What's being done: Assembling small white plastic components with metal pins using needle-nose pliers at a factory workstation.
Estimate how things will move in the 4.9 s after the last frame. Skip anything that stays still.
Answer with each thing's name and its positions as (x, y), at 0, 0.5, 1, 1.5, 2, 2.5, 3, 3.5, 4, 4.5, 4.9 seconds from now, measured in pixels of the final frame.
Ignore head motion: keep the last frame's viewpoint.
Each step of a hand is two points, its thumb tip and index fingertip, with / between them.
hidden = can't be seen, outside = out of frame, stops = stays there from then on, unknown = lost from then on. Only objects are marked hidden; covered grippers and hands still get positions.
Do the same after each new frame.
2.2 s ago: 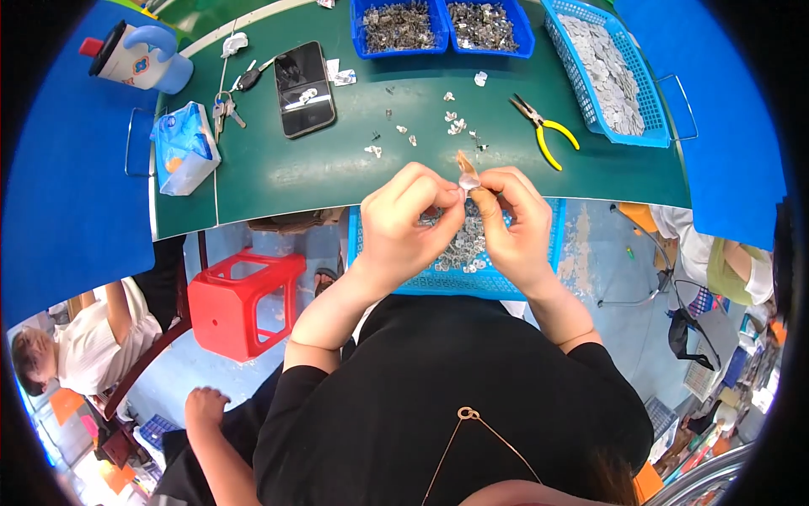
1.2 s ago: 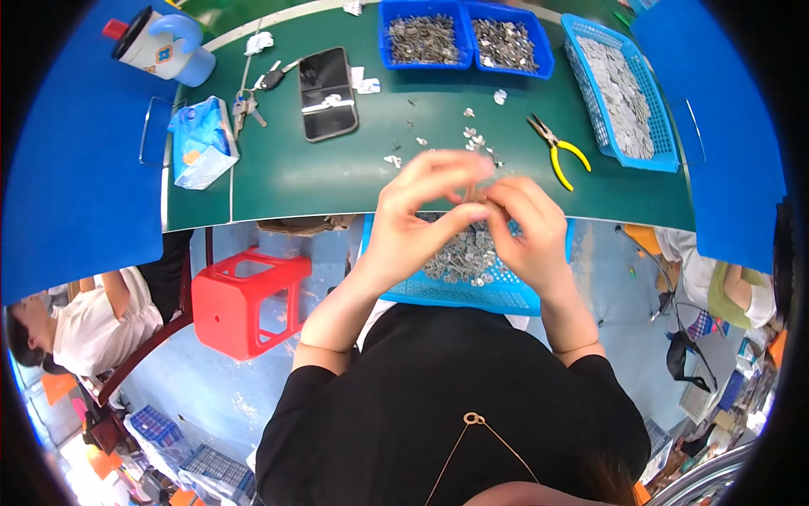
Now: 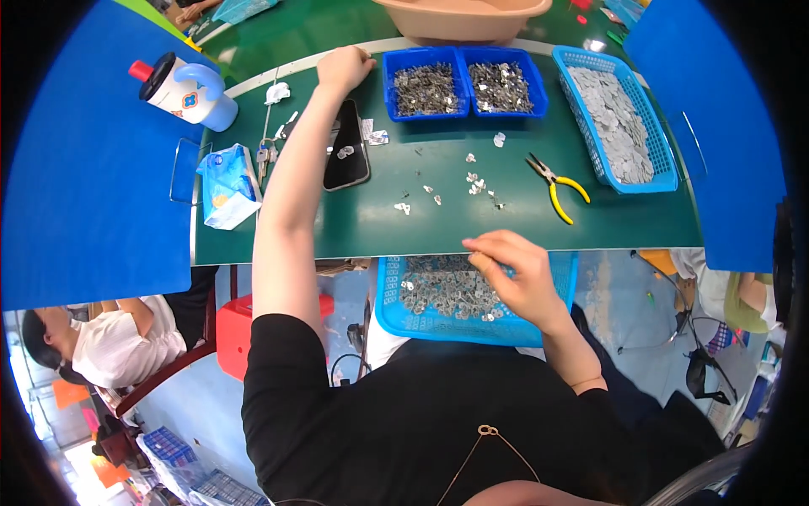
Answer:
tan adhesive bandage: (478, 259) (483, 219) (452, 254) (446, 252) (448, 260) (442, 264) (435, 277) (448, 302) (444, 295) (442, 288) (406, 283)
left hand: (368, 60)/(360, 60) (438, 222)/(445, 201) (435, 265)/(445, 254) (430, 257)/(427, 260) (436, 272)/(443, 261) (434, 263)/(432, 256) (426, 265)/(445, 255) (449, 315)/(443, 301) (432, 294)/(424, 298) (420, 283)/(411, 292) (381, 277)/(388, 269)
right hand: (476, 259)/(469, 244) (483, 210)/(507, 264) (451, 248)/(475, 292) (447, 248)/(467, 288) (447, 258)/(471, 294) (442, 259)/(466, 295) (442, 283)/(472, 305) (450, 309)/(478, 320) (467, 289)/(495, 291) (479, 267)/(501, 266) (461, 301)/(443, 270)

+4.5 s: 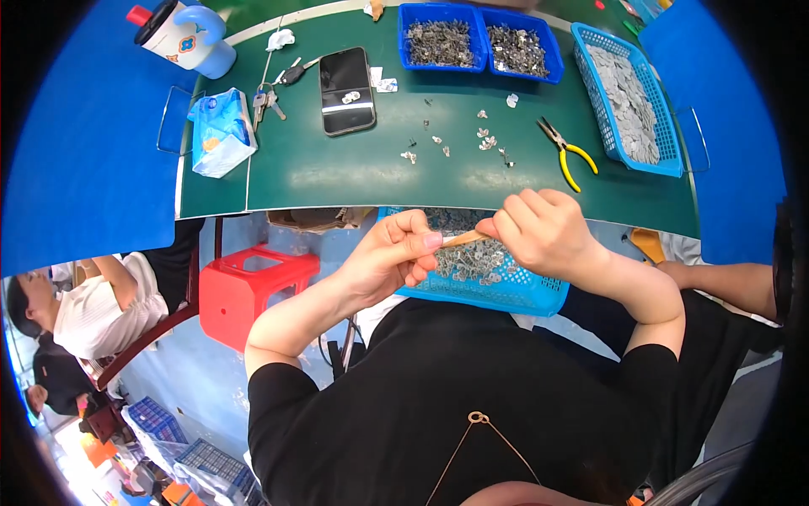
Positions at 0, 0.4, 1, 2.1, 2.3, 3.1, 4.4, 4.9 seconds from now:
tan adhesive bandage: (460, 238) (424, 228) (418, 204) (346, 6) (388, 7) hidden hidden hidden
yellow-handled needle-nose pliers: (564, 148) (564, 148) (564, 148) (564, 148) (564, 148) (569, 153) (518, 206) (513, 210)
left hand: (432, 235)/(420, 244) (392, 224)/(399, 217) (418, 211)/(422, 191) (348, 11)/outside (406, 74)/(420, 53) (484, 153)/(495, 139) (473, 176)/(476, 163) (477, 182)/(479, 167)
right hand: (492, 224)/(516, 225) (473, 257)/(458, 222) (437, 202)/(433, 185) (558, 205)/(544, 189) (561, 177)/(561, 166) (571, 153)/(565, 147) (510, 219)/(511, 201) (510, 220)/(505, 208)

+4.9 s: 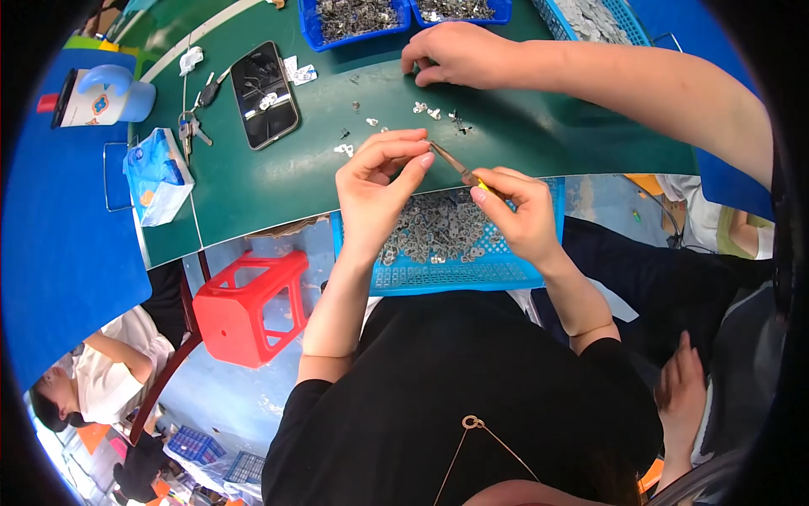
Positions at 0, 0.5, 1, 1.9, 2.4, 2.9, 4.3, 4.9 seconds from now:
yellow-handled needle-nose pliers: (478, 183) (529, 195) (505, 214) (488, 199) (521, 155) (506, 156) (502, 174) (550, 141)
small metal clip: (430, 142) (494, 145) (457, 163) (451, 149) hidden hidden hidden hidden
left hand: (427, 160)/(426, 143) (440, 238)/(453, 217) (441, 172)/(450, 160) (441, 145)/(446, 140) (421, 113)/(419, 95) (442, 123)/(446, 106) (450, 118)/(453, 112) (419, 90)/(415, 79)
right hand: (477, 194)/(470, 180) (532, 200)/(514, 192) (503, 220)/(492, 202) (494, 201)/(472, 199) (513, 160)/(519, 149) (504, 171)/(495, 151) (496, 181)/(486, 165) (544, 141)/(550, 136)

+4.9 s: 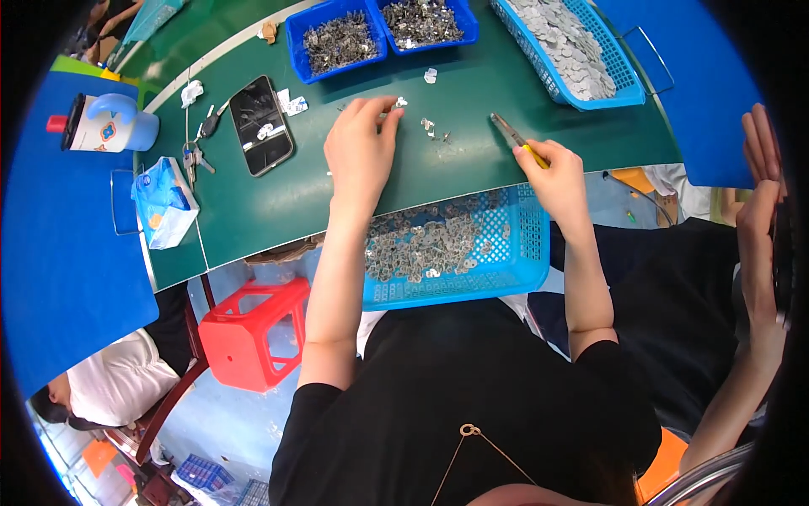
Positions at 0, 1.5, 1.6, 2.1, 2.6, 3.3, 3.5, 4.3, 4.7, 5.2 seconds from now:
yellow-handled needle-nose pliers: (525, 148) (487, 186) (487, 188) (487, 187) (484, 191) (536, 204) (529, 208) (526, 211) (517, 210) (517, 208)
small dark metal pin: hidden (346, 129) (346, 129) (346, 129) (350, 128) (565, 112) (568, 105) (547, 102) (529, 111) hidden
left hand: (399, 114)/(394, 103) (337, 145)/(333, 136) (336, 115)/(336, 108) (335, 111)/(338, 100) (350, 133)/(351, 122) (559, 117)/(558, 109) (561, 109)/(560, 101) (544, 106)/(541, 96) (524, 112)/(524, 104) (547, 121)/(554, 109)
right hand: (519, 149)/(526, 144) (484, 198)/(482, 175) (485, 200)/(482, 177) (483, 201)/(481, 178) (480, 203)/(478, 179) (530, 217)/(533, 187) (521, 223)/(526, 190) (519, 227)/(522, 194) (512, 230)/(516, 194) (511, 226)/(515, 192)

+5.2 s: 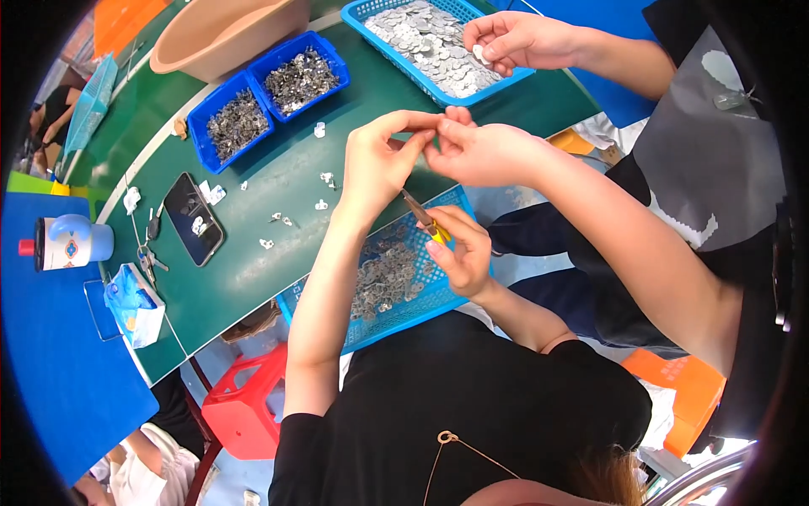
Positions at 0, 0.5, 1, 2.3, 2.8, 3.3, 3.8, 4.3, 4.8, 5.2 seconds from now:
yellow-handled needle-nose pliers: (431, 226) (431, 228) (416, 223) (382, 218) (373, 232) (371, 230) (374, 231) (369, 242) (364, 225) (362, 222)
small metal clip: hidden hidden hidden (274, 183) (319, 206) (323, 206) (326, 206) (325, 211) (322, 198) hidden
left hand: (430, 134)/(435, 120) (393, 151)/(398, 139) (279, 238)/(272, 230) (270, 192)/(267, 187) (315, 218)/(308, 211) (322, 218)/(315, 210) (310, 212)/(320, 201) (309, 216)/(319, 208) (309, 208)/(310, 195) (260, 208)/(256, 202)
right hand: (429, 246)/(425, 212) (429, 246)/(424, 211) (419, 235)/(409, 209) (383, 234)/(376, 208) (373, 243)/(365, 224) (372, 238)/(363, 224) (376, 239)/(364, 223) (374, 242)/(355, 247) (371, 223)/(353, 236) (375, 215)/(350, 226)

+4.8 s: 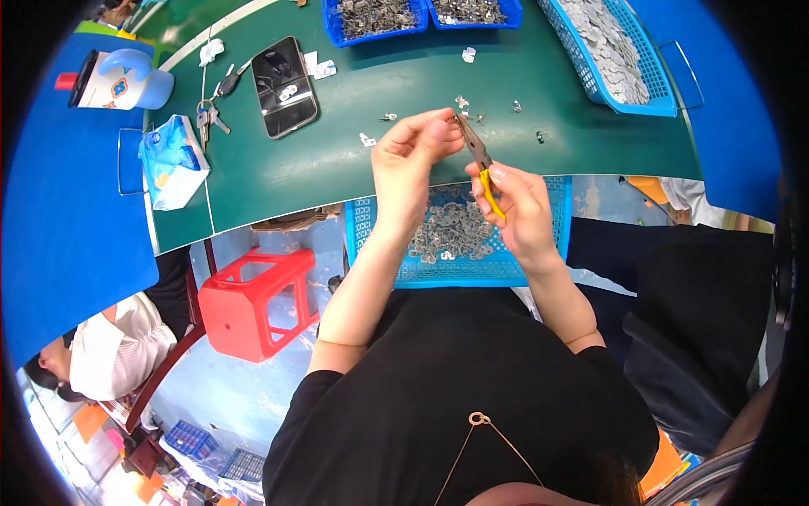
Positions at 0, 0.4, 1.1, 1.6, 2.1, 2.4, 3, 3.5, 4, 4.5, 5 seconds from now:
yellow-handled needle-nose pliers: (485, 167) (483, 163) (472, 168) (476, 171) (479, 181) (479, 175) (483, 170) (478, 171) (507, 142) (580, 88) (593, 75)
small metal clip: hidden hidden (437, 117) (446, 121) (448, 126) (411, 97) (385, 92) (385, 92) hidden hidden hidden
small metal clip: hidden hidden hidden hidden hidden hidden (397, 122) (425, 125) (475, 76) (568, 14) outside
left hand: (440, 123)/(444, 110) (370, 101)/(368, 93) (429, 127)/(426, 115) (440, 134)/(438, 123) (446, 133)/(441, 125) (407, 109)/(403, 102) (401, 129)/(388, 124) (419, 134)/(418, 125) (465, 86)/(463, 73) (562, 25)/(562, 9) (566, 10)/outside
right hand: (496, 168)/(466, 172) (502, 162)/(466, 161) (466, 180)/(465, 156) (475, 180)/(469, 158) (493, 176)/(456, 185) (502, 167)/(454, 178) (504, 171)/(461, 169) (479, 182)/(469, 159) (511, 152)/(488, 128) (590, 97)/(558, 72) (594, 84)/(576, 61)

